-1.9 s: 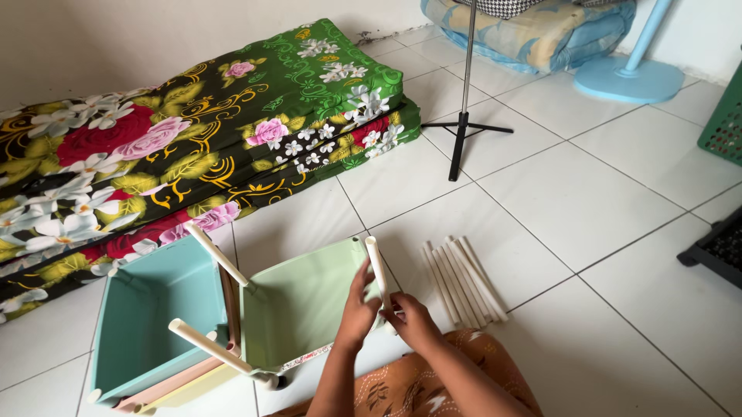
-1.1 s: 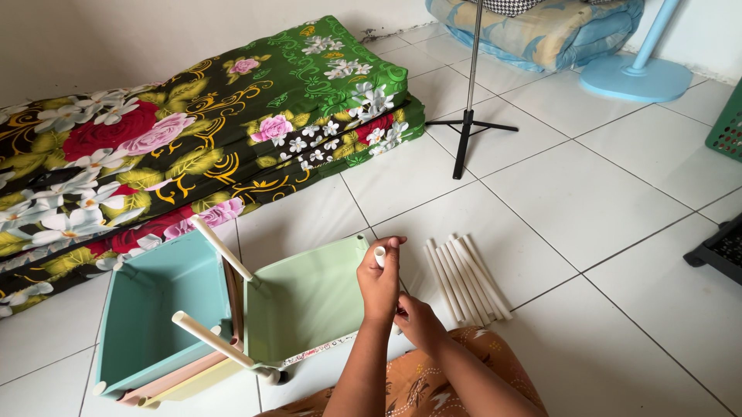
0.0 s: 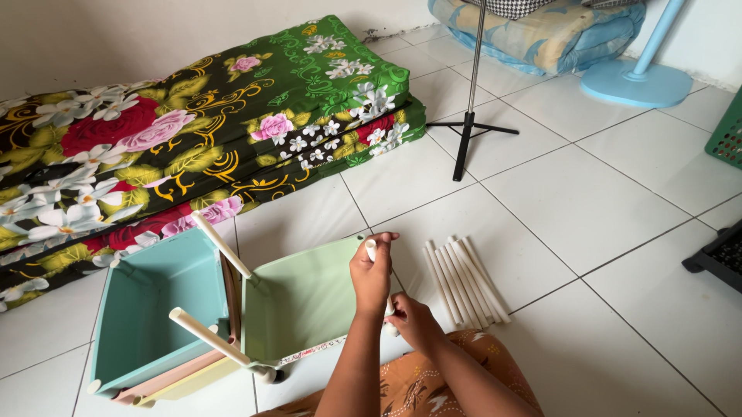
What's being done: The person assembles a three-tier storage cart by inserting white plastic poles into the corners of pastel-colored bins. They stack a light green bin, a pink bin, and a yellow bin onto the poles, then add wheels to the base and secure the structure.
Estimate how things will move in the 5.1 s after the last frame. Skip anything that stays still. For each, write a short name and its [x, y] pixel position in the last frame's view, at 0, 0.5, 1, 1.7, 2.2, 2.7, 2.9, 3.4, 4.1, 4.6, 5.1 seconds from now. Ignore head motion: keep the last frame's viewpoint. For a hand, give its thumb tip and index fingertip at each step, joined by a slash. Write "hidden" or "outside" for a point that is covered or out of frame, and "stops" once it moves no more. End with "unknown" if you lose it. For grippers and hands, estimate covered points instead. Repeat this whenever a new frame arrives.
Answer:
light green wheeled bin: [306, 303] [306, 305] [308, 303] [305, 300] [301, 293] [301, 293] [301, 293] [301, 293] [305, 268] [310, 288] [308, 291]
white plastic pole: [441, 284] [441, 284] [441, 284] [441, 284] [441, 284] [434, 275] [434, 275] [413, 258] [334, 186] [316, 184] [331, 176]
left hand: [387, 238]/[396, 242] [390, 241]/[399, 243] [397, 244]/[403, 243] [392, 242]/[400, 242] [391, 246]/[398, 247] [391, 246]/[398, 248] [391, 247]/[398, 248] [356, 252]/[385, 241] [358, 228]/[359, 229] [345, 218]/[334, 209] [356, 221]/[348, 211]
right hand: [388, 319]/[395, 308] [389, 319]/[394, 307] [390, 315]/[395, 308] [408, 301]/[403, 289] [408, 321]/[411, 305] [424, 309]/[423, 294] [424, 305]/[423, 295] [422, 296]/[423, 281] [363, 244]/[366, 223] [370, 256]/[368, 242] [370, 255]/[369, 241]

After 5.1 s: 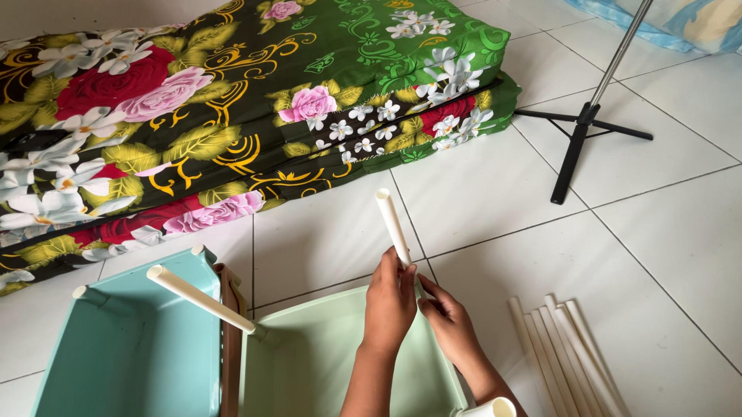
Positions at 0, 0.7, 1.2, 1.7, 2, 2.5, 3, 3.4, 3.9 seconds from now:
light green wheeled bin: [336, 361] [329, 367] [343, 395] outside outside outside outside stops
teal plastic bin: [137, 345] [137, 345] [137, 345] [137, 345] [137, 345] [137, 345] [180, 349] [179, 344] [134, 258]
white plastic pole: [489, 410] [489, 410] [467, 352] outside outside outside outside outside outside
white plastic pole: [394, 229] [431, 267] [299, 228] [330, 356] [355, 348] [369, 316] [384, 312] stops
left hand: [413, 268]/[403, 251] [426, 299]/[425, 278] [257, 414]/[348, 377] outside outside outside outside outside/[234, 413] outside
right hand: [422, 303]/[421, 278] [426, 325]/[434, 291] [435, 338]/[468, 316] [471, 358]/[490, 414] [477, 362]/[487, 415] [488, 343]/[477, 386] [528, 376]/[505, 413] [526, 387]/outside [479, 394]/[458, 386]

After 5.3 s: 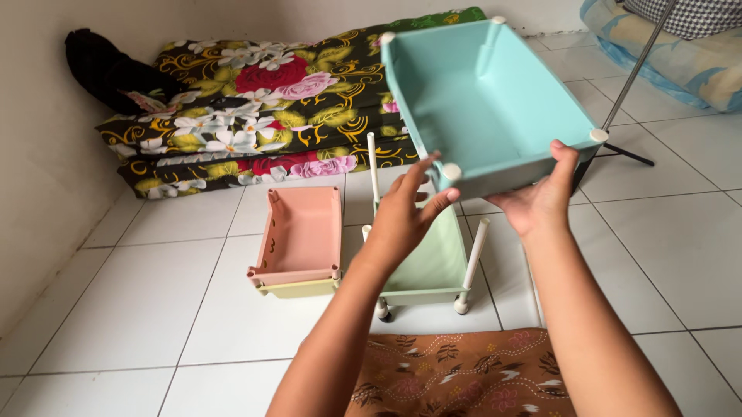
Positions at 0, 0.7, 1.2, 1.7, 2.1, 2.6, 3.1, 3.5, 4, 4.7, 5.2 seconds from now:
teal plastic bin: [485, 104] [438, 144] [373, 116] [217, 204] [201, 268] [225, 278] [210, 285] stops
pink plastic bin: [300, 235] [300, 235] [300, 235] [300, 235] [315, 233] [314, 230] [296, 216] [277, 132] [424, 143] [426, 164] [437, 138]
white plastic pole: [475, 255] [475, 255] [475, 255] [475, 255] [475, 255] [475, 255] [475, 255] [475, 255] [475, 255] [478, 251] [483, 239]
left hand: [452, 194]/[435, 159] [379, 203]/[371, 174] [310, 190]/[312, 178] [175, 276]/[169, 265] [140, 332]/[141, 320] [171, 333]/[168, 326] [227, 240]/[233, 242] [237, 189]/[232, 180] [379, 181]/[363, 163] [383, 217]/[370, 197] [386, 211]/[372, 189]
right hand: [558, 143]/[531, 139] [506, 174]/[503, 177] [431, 186]/[439, 171] [311, 244]/[322, 223] [354, 269]/[363, 280] [357, 259]/[362, 269] [345, 251]/[343, 261] [359, 175]/[371, 176] [508, 163]/[507, 169] [492, 202]/[489, 201] [494, 202]/[491, 197]

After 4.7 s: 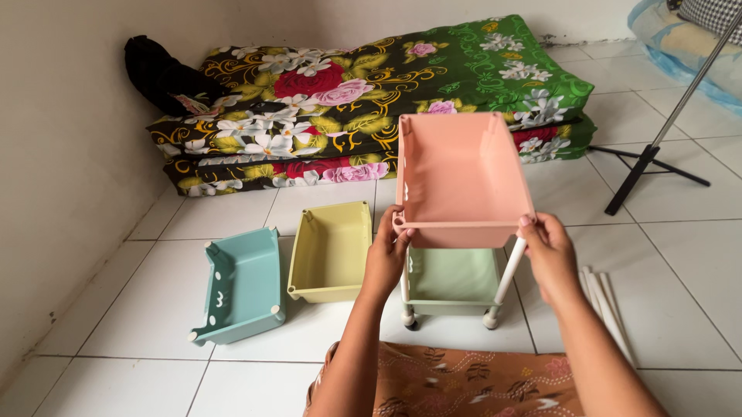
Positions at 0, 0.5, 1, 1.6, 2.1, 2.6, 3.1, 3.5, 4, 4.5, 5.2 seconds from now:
pink plastic bin: [460, 180] [475, 152] [480, 147] [502, 164] [484, 162] [461, 170] [459, 178] [457, 182] [455, 188] stops
white plastic pole: [510, 270] [515, 258] [516, 249] [532, 258] [517, 256] [505, 256] [504, 261] stops
left hand: [413, 230]/[400, 209] [416, 224]/[402, 201] [417, 219]/[406, 198] [405, 214]/[410, 204] [403, 211]/[410, 201] [403, 209]/[412, 200] [397, 213]/[404, 206] [397, 217]/[404, 206] [404, 219]/[404, 206] [412, 233]/[400, 207] [403, 231]/[404, 213]
right hand: [526, 220]/[523, 218] [528, 220]/[525, 214] [520, 225]/[530, 205] [527, 229]/[533, 210] [522, 228]/[531, 215] [518, 228]/[528, 214] stops

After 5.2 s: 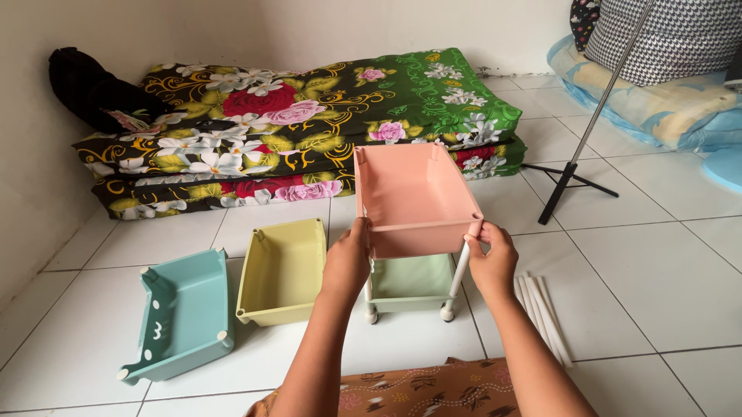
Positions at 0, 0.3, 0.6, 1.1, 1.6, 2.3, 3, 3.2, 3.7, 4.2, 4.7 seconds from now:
right hand: [469, 237]/[478, 225] [468, 237]/[478, 225] [468, 237]/[478, 224] [468, 237]/[476, 225] [467, 238]/[476, 226] [467, 237]/[477, 225] [467, 237]/[476, 224] [468, 235]/[477, 223] [462, 372]/[462, 361] [484, 329]/[473, 308] [501, 212]/[507, 185]

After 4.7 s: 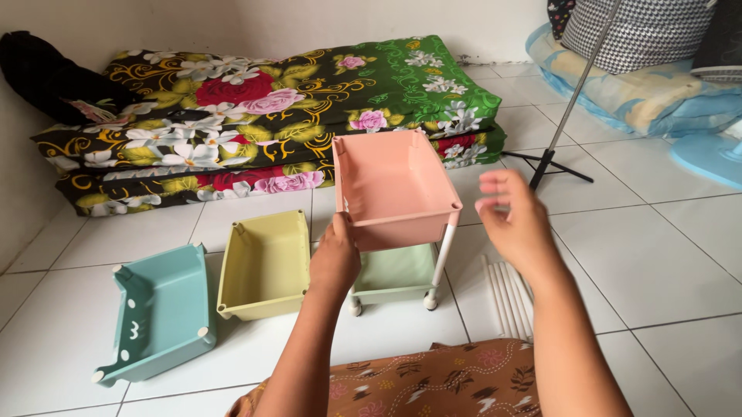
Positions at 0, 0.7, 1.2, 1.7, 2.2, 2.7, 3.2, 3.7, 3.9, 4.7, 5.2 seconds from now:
light green wheeled bin: [394, 273] [394, 273] [394, 273] [394, 273] [389, 297] [381, 300] [380, 295] [382, 296] [382, 297] [369, 275] [405, 276]
pink plastic bin: [394, 189] [393, 188] [396, 190] [396, 191] [386, 210] [380, 212] [380, 202] [381, 204] [387, 205] [394, 195] [410, 205]
white plastic pole: [442, 257] [441, 260] [442, 262] [444, 262] [441, 281] [432, 286] [430, 283] [431, 283] [430, 288] [377, 258] [340, 238]
white plastic pole: hidden hidden hidden hidden hidden hidden hidden hidden hidden [471, 208] [465, 277]
left hand: [348, 241]/[345, 224] [349, 241]/[345, 224] [346, 242]/[344, 220] [347, 241]/[345, 221] [365, 239]/[332, 241] [331, 203]/[307, 213] [335, 214]/[315, 213] [335, 216]/[324, 223] [338, 211]/[327, 221] [435, 222]/[430, 211] [363, 221]/[382, 213]
right hand: [480, 204]/[484, 177] [448, 228]/[455, 204] [446, 229]/[455, 205] [446, 229]/[455, 209] [450, 223]/[454, 225] [420, 207]/[439, 198] [429, 212]/[441, 194] [430, 213]/[442, 196] [437, 219]/[449, 201] [450, 246]/[466, 231] [470, 239]/[465, 228]

